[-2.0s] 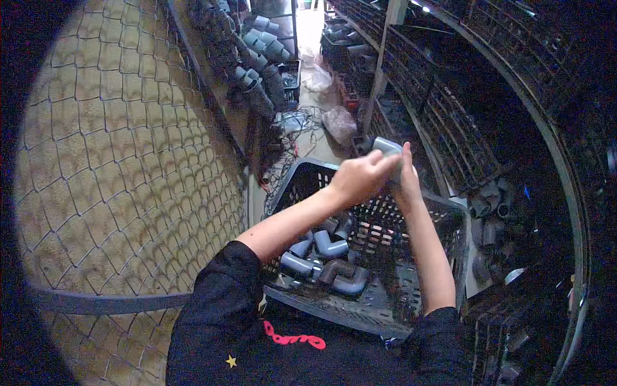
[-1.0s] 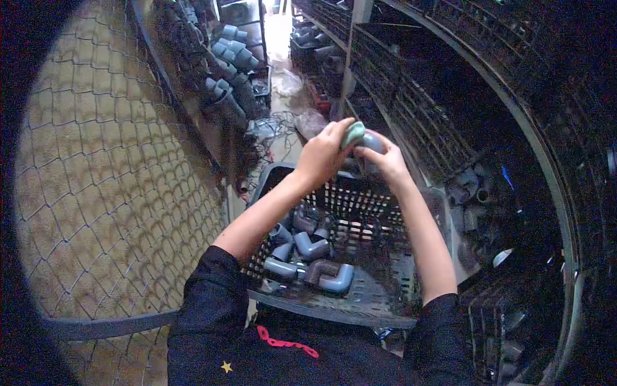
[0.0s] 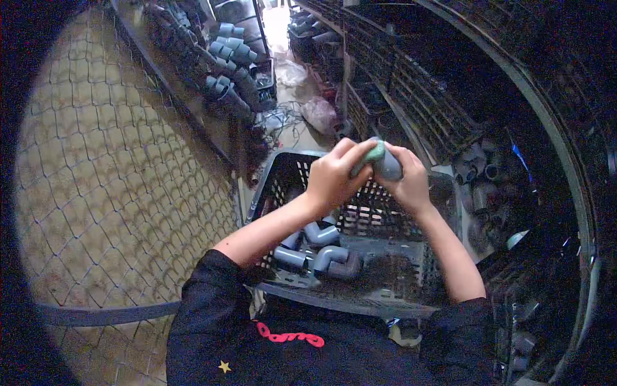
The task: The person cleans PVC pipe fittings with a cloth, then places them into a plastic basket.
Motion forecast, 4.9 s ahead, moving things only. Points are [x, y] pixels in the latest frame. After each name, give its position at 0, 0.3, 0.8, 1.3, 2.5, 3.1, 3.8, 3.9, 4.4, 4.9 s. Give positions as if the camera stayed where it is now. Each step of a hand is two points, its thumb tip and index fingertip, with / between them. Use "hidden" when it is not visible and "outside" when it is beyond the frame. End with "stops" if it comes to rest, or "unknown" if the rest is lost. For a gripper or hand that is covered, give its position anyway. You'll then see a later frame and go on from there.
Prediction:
green cloth: [370, 155] [362, 157] [363, 180] [354, 165] [367, 164] [377, 179] [375, 172] [376, 173] [369, 169] [370, 169]
gray PVC elbow fitting: [388, 164] [383, 166] [372, 167] [368, 174] [372, 176] [388, 166] [394, 157] [397, 152] [382, 172] [382, 182]
left hand: [370, 170]/[375, 143] [365, 168]/[362, 147] [364, 186]/[367, 165] [358, 170]/[354, 151] [361, 182]/[378, 164] [369, 192]/[384, 169] [364, 181]/[378, 158] [367, 183]/[380, 161] [361, 188]/[375, 169] [358, 183]/[379, 170]
right hand: [377, 177]/[386, 145] [387, 169]/[382, 142] [383, 168]/[376, 151] [376, 171]/[364, 144] [386, 156]/[368, 164] [401, 144]/[377, 148] [408, 136]/[380, 146] [413, 131]/[384, 140] [389, 147]/[368, 161] [388, 155]/[368, 166]

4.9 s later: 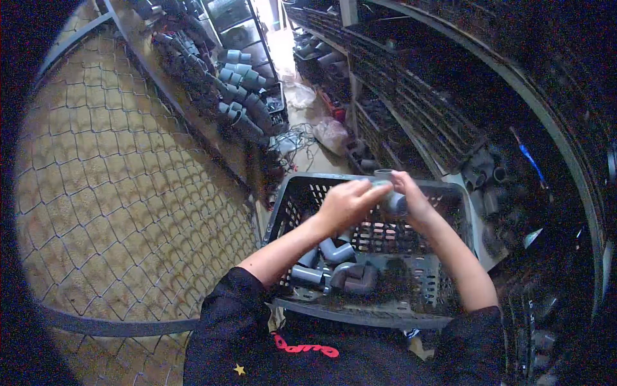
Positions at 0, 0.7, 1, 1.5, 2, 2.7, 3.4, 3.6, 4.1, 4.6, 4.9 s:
green cloth: [381, 184] [388, 188] [393, 193] [390, 190] [379, 173] [373, 173] [373, 168] [383, 178] [389, 186] [390, 191] [395, 198]
gray PVC elbow fitting: [393, 196] [392, 188] [396, 180] [398, 183] [390, 188] [385, 192] [387, 188] [392, 180] [393, 170] [396, 173] [390, 179]
left hand: [371, 199]/[389, 185] [371, 197]/[384, 178] [377, 206]/[390, 186] [377, 201]/[383, 181] [376, 182]/[377, 167] [366, 185]/[373, 164] [366, 181]/[369, 161] [372, 192]/[379, 170] [380, 196]/[385, 177] [379, 201]/[387, 183] [380, 208]/[392, 190]
right hand: [396, 169]/[379, 181] [398, 165]/[383, 170] [413, 156]/[389, 160] [414, 162]/[392, 164] [407, 165]/[387, 168] [397, 162]/[378, 176] [401, 160]/[381, 175] [406, 157]/[385, 171] [400, 162]/[392, 153] [397, 163]/[394, 156] [397, 169]/[389, 164]

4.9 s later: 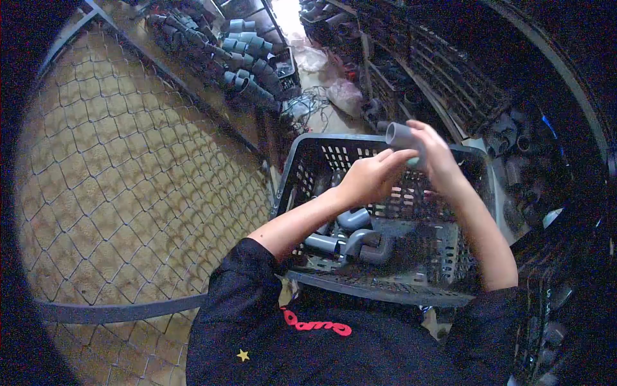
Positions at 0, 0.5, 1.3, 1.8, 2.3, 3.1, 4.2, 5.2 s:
green cloth: [413, 161] [392, 135] [407, 146] [403, 147] [411, 160] [402, 144] [408, 158] [408, 151]
left hand: [397, 171]/[410, 152] [388, 146]/[392, 127] [393, 168]/[407, 148] [394, 169]/[408, 152] [396, 168]/[402, 149] [386, 157]/[395, 135] [400, 169]/[420, 156] [393, 166]/[404, 141]
right hand: [415, 129]/[406, 124] [411, 126]/[400, 127] [411, 124]/[391, 136] [419, 123]/[401, 127] [420, 127]/[405, 125] [411, 126]/[397, 126] [431, 121]/[412, 128] [418, 128]/[390, 138]

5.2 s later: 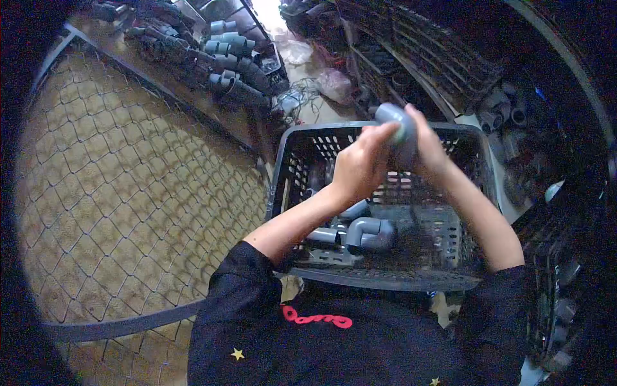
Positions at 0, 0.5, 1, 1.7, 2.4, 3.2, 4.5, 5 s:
green cloth: [397, 133] [387, 129] [394, 130] [390, 124] [385, 130] [379, 121] [410, 142] [407, 142]
gray PVC elbow fitting: [400, 125] [404, 119] [408, 126] [398, 121] [397, 131] [394, 143] [499, 91] hidden
left hand: [384, 150]/[392, 123] [381, 144]/[401, 123] [379, 144]/[393, 121] [381, 139]/[389, 116] [382, 147]/[399, 130] [373, 138]/[387, 118] [389, 157]/[411, 135] [391, 155]/[407, 136]
right hand: [407, 109]/[379, 122] [409, 99]/[393, 108] [396, 109]/[401, 109] [410, 98]/[406, 97] [398, 108]/[386, 117] [396, 108]/[382, 120] [522, 90]/[508, 80] [566, 131]/[574, 142]

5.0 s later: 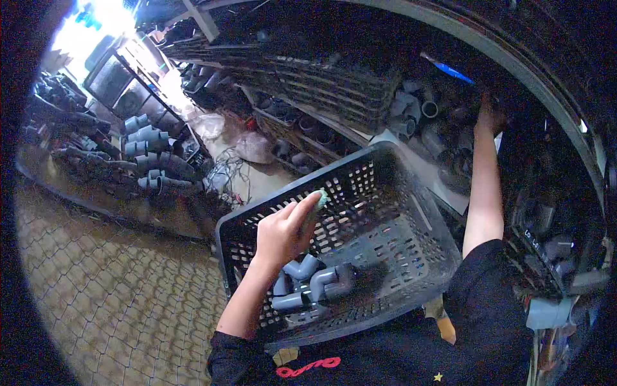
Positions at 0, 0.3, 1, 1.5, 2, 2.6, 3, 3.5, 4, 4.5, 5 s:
green cloth: [320, 199] [322, 202] [326, 205] [271, 193] [252, 201] [275, 195] [290, 196] [297, 192] [274, 190] [295, 190] [279, 190]
gray PVC elbow fitting: [343, 284] [343, 284] [343, 284] [343, 284] [336, 284] [296, 188] [298, 181] [296, 191] stops
left hand: [311, 218]/[317, 195] [314, 217]/[320, 196] [318, 217]/[324, 201] [279, 199]/[263, 183] [263, 206]/[240, 195] [278, 208]/[268, 191] [291, 206]/[283, 182] [289, 211]/[289, 182] [276, 204]/[270, 175] [281, 209]/[283, 181] [282, 197]/[273, 172]
right hand: [482, 89]/[494, 92] [486, 94]/[498, 102] [470, 92]/[481, 90] [408, 57]/[420, 52] [349, 285]/[337, 276] [307, 188]/[293, 191] [305, 166]/[298, 178] [301, 173]/[294, 188] [304, 166]/[293, 181] [303, 169]/[289, 180] [300, 206]/[291, 170]

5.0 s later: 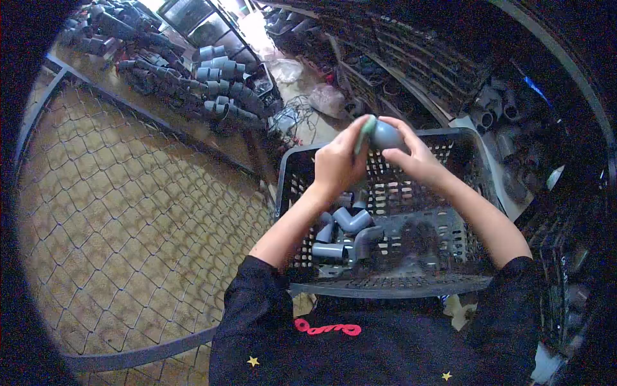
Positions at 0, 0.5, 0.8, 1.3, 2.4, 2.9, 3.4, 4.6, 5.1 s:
green cloth: [365, 133] [376, 145] [368, 141] [389, 149] [373, 154] [381, 136] [372, 134] stops
gray PVC elbow fitting: [388, 136] [387, 137] [385, 140] [379, 137] [385, 154] [393, 138] [383, 142] [392, 148] [396, 153]
left hand: [366, 141]/[366, 114] [377, 153]/[378, 127] [369, 148]/[372, 123] [376, 166]/[384, 141] [376, 160]/[378, 133] [374, 157]/[383, 128] [365, 153]/[378, 124] [370, 156]/[383, 131] [367, 157]/[382, 132]
right hand: [383, 153]/[382, 119] [387, 160]/[388, 109] [390, 160]/[389, 105] [397, 153]/[392, 129] [395, 161]/[392, 142] [400, 126]/[393, 129] [394, 128]/[376, 131] [395, 129]/[381, 127] [395, 133]/[381, 129]

